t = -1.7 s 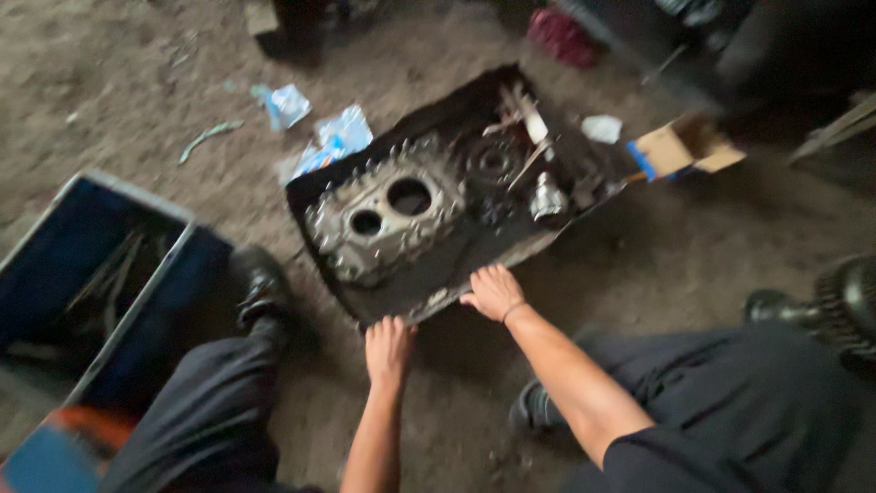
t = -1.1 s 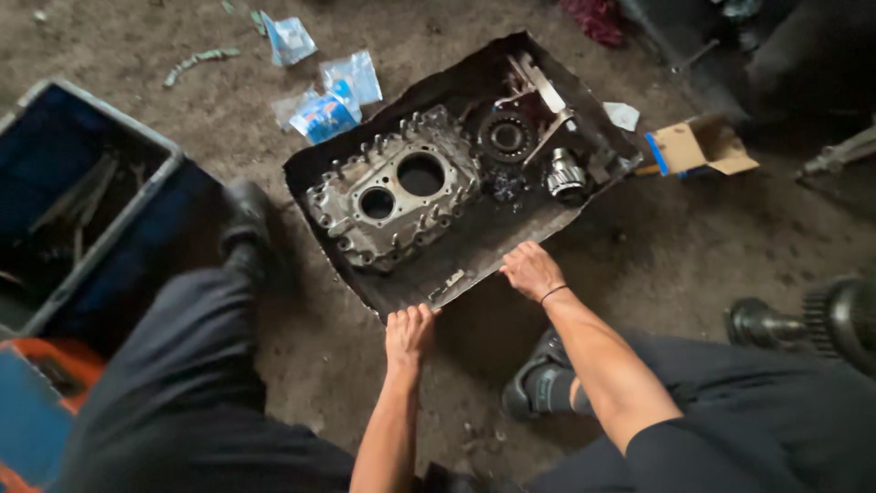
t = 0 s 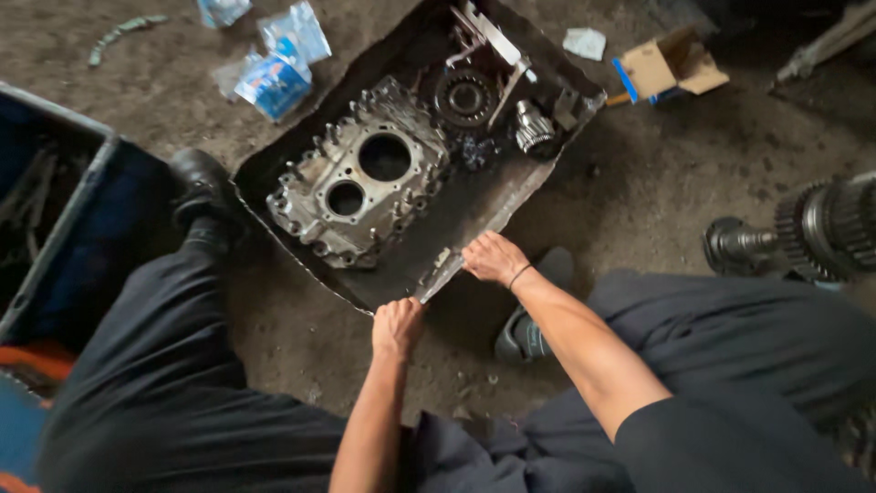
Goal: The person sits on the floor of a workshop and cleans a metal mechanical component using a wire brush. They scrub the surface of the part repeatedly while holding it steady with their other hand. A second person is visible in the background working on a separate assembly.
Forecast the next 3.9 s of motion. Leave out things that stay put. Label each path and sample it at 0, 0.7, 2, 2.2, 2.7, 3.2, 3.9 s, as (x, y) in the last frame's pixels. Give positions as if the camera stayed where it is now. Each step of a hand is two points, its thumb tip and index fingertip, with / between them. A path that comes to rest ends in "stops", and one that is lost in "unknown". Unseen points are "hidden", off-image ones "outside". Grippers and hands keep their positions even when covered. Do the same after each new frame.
silver gearbox housing with studs: (360, 174) (360, 174) (304, 152) (297, 180) (289, 180) (297, 120) (325, 139)
dark wire scrubber wad: (474, 151) (474, 151) (422, 173) (402, 200) (414, 195) (418, 143) (373, 105)
left hand: (422, 310)/(413, 314) (410, 296)/(387, 304) (347, 219)/(328, 224) (296, 199)/(316, 226) (247, 195)/(267, 208) (252, 193)/(267, 208) (272, 184)/(287, 195)
right hand: (466, 267)/(474, 259) (444, 199)/(456, 191) (427, 211)/(437, 203) (403, 205)/(417, 182) (419, 208)/(424, 171) (439, 190)/(433, 163) (407, 140)/(411, 144)

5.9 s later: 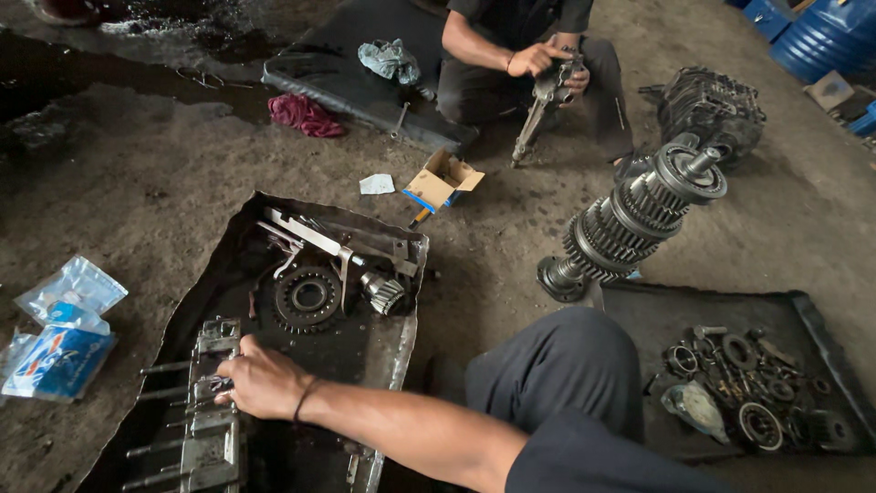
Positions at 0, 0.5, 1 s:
dark wire scrubber wad: (223, 383) (238, 385) (199, 367)
right hand: (227, 397)/(225, 375) (234, 397)/(247, 387) (201, 398)/(186, 372)

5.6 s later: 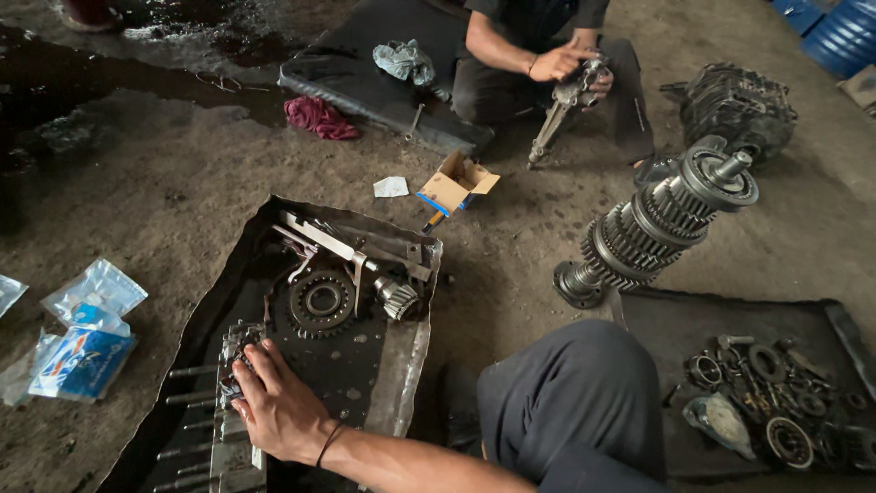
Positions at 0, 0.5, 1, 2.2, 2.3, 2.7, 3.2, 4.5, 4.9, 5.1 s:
silver gearbox housing with studs: hidden hidden hidden (244, 437) (243, 435) (255, 446) (293, 448) (253, 484) stops
dark wire scrubber wad: (238, 373) (238, 371) (237, 340) (246, 313) (245, 309) (278, 319) (343, 335) (309, 348) (345, 332) (317, 343)
right hand: (234, 406)/(242, 362) (233, 406)/(240, 362) (233, 356)/(233, 325) (247, 316)/(252, 312) (240, 309)/(251, 311) (272, 318)/(285, 323) (338, 330)/(347, 333) (299, 349)/(297, 346) (328, 319)/(320, 315) (321, 344)/(308, 339)

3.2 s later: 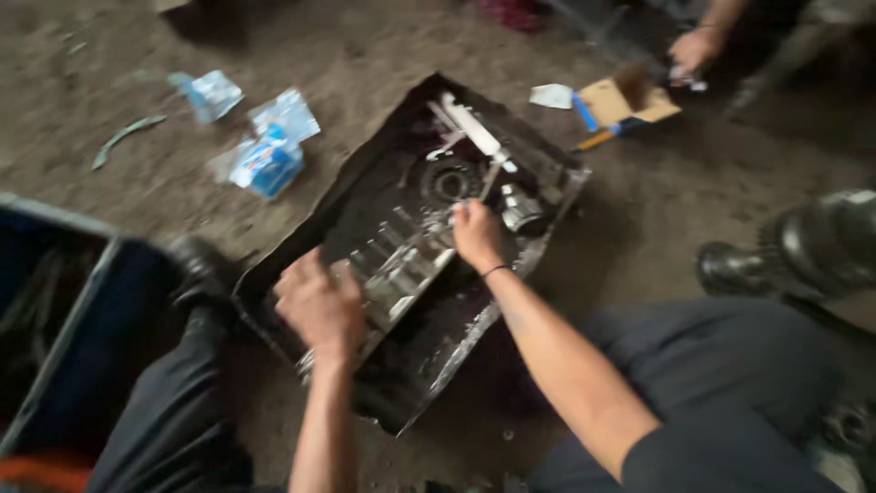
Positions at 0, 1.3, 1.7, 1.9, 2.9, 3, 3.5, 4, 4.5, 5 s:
silver gearbox housing with studs: (390, 290) (357, 302) (365, 300) (361, 301) (378, 275) stops
dark wire scrubber wad: (457, 215) (427, 213) (465, 210) (437, 210) (430, 214) (423, 204) (419, 198) (419, 203) (429, 190) (444, 203)
left hand: (343, 268)/(315, 255) (404, 295)/(373, 257) (406, 297)/(372, 258) (407, 295)/(373, 256) (403, 288)/(367, 247) stops
right hand: (455, 208)/(460, 214) (418, 210)/(417, 207) (454, 192)/(447, 186) (440, 213)/(430, 203) (427, 211)/(425, 206) (423, 204)/(420, 201) (417, 198)/(415, 197) (417, 201)/(416, 198) (429, 184)/(431, 183) (446, 201)/(444, 200)

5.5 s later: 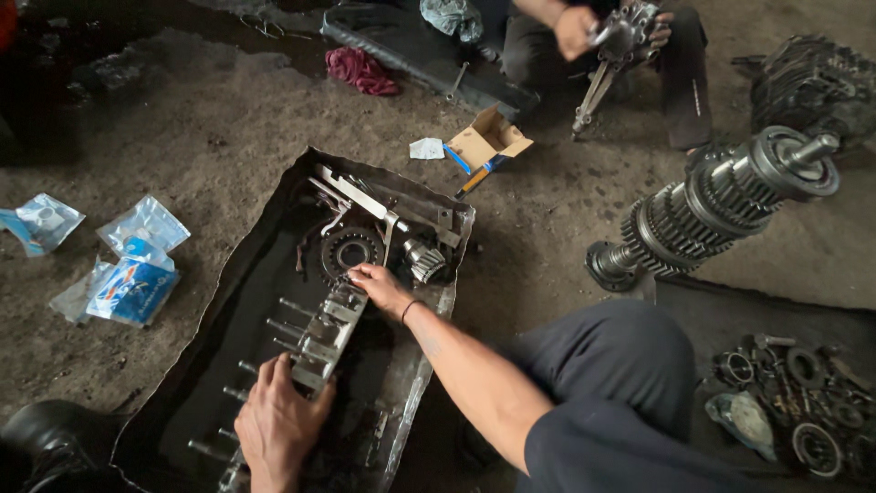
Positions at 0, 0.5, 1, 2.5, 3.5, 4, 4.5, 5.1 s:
silver gearbox housing with studs: (297, 379) (287, 382) (283, 397) (273, 401) (270, 411) (274, 403) (284, 404) (281, 419)
dark wire scrubber wad: (350, 281) (356, 300) (338, 397) (351, 330) (323, 276) (387, 383) (402, 368) (402, 368)
flat square metal plate: (361, 430) (361, 430) (361, 430) (361, 430) (361, 430) (361, 430) (367, 421) (352, 272)
left hand: (329, 382)/(282, 354) (321, 379)/(272, 356) (325, 382)/(276, 353) (304, 381)/(265, 358) (307, 384)/(268, 369) (310, 387)/(268, 367) (318, 382)/(276, 363) (317, 388)/(278, 377)
right hand: (349, 275)/(345, 278) (357, 307)/(359, 294) (345, 392)/(340, 377) (364, 314)/(364, 315) (325, 279)/(337, 270) (364, 422)/(371, 372) (363, 416)/(371, 385) (377, 251)/(365, 219)

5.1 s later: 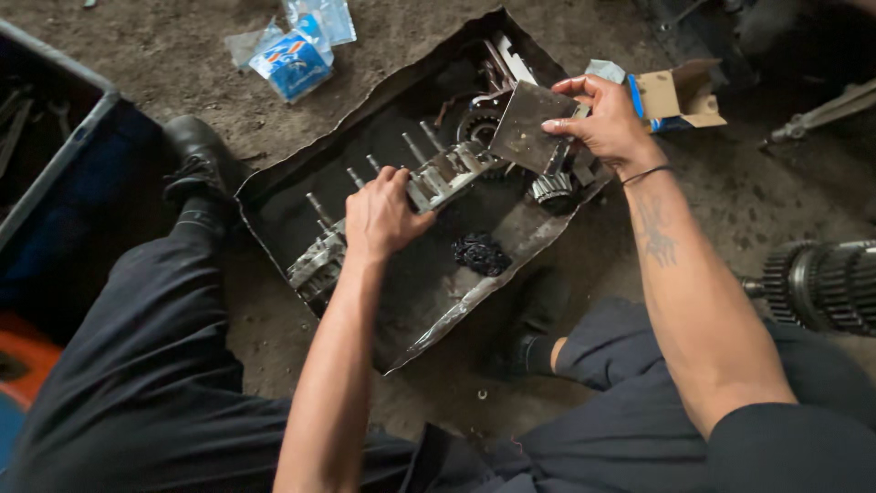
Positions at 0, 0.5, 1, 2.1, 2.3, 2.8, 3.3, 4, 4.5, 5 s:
flat square metal plate: (532, 127) (493, 118) (507, 66) (491, 101) (498, 103) (524, 86) (495, 109) (526, 86) (519, 111) (520, 113)
right hand: (548, 127)/(555, 91) (503, 110)/(510, 97) (502, 106)/(518, 92) (505, 115)/(518, 109) (507, 113)/(524, 116) (511, 119)/(523, 122) (505, 123)/(521, 125) (509, 118)/(522, 118) (512, 137)/(518, 125) (516, 146)/(517, 139)

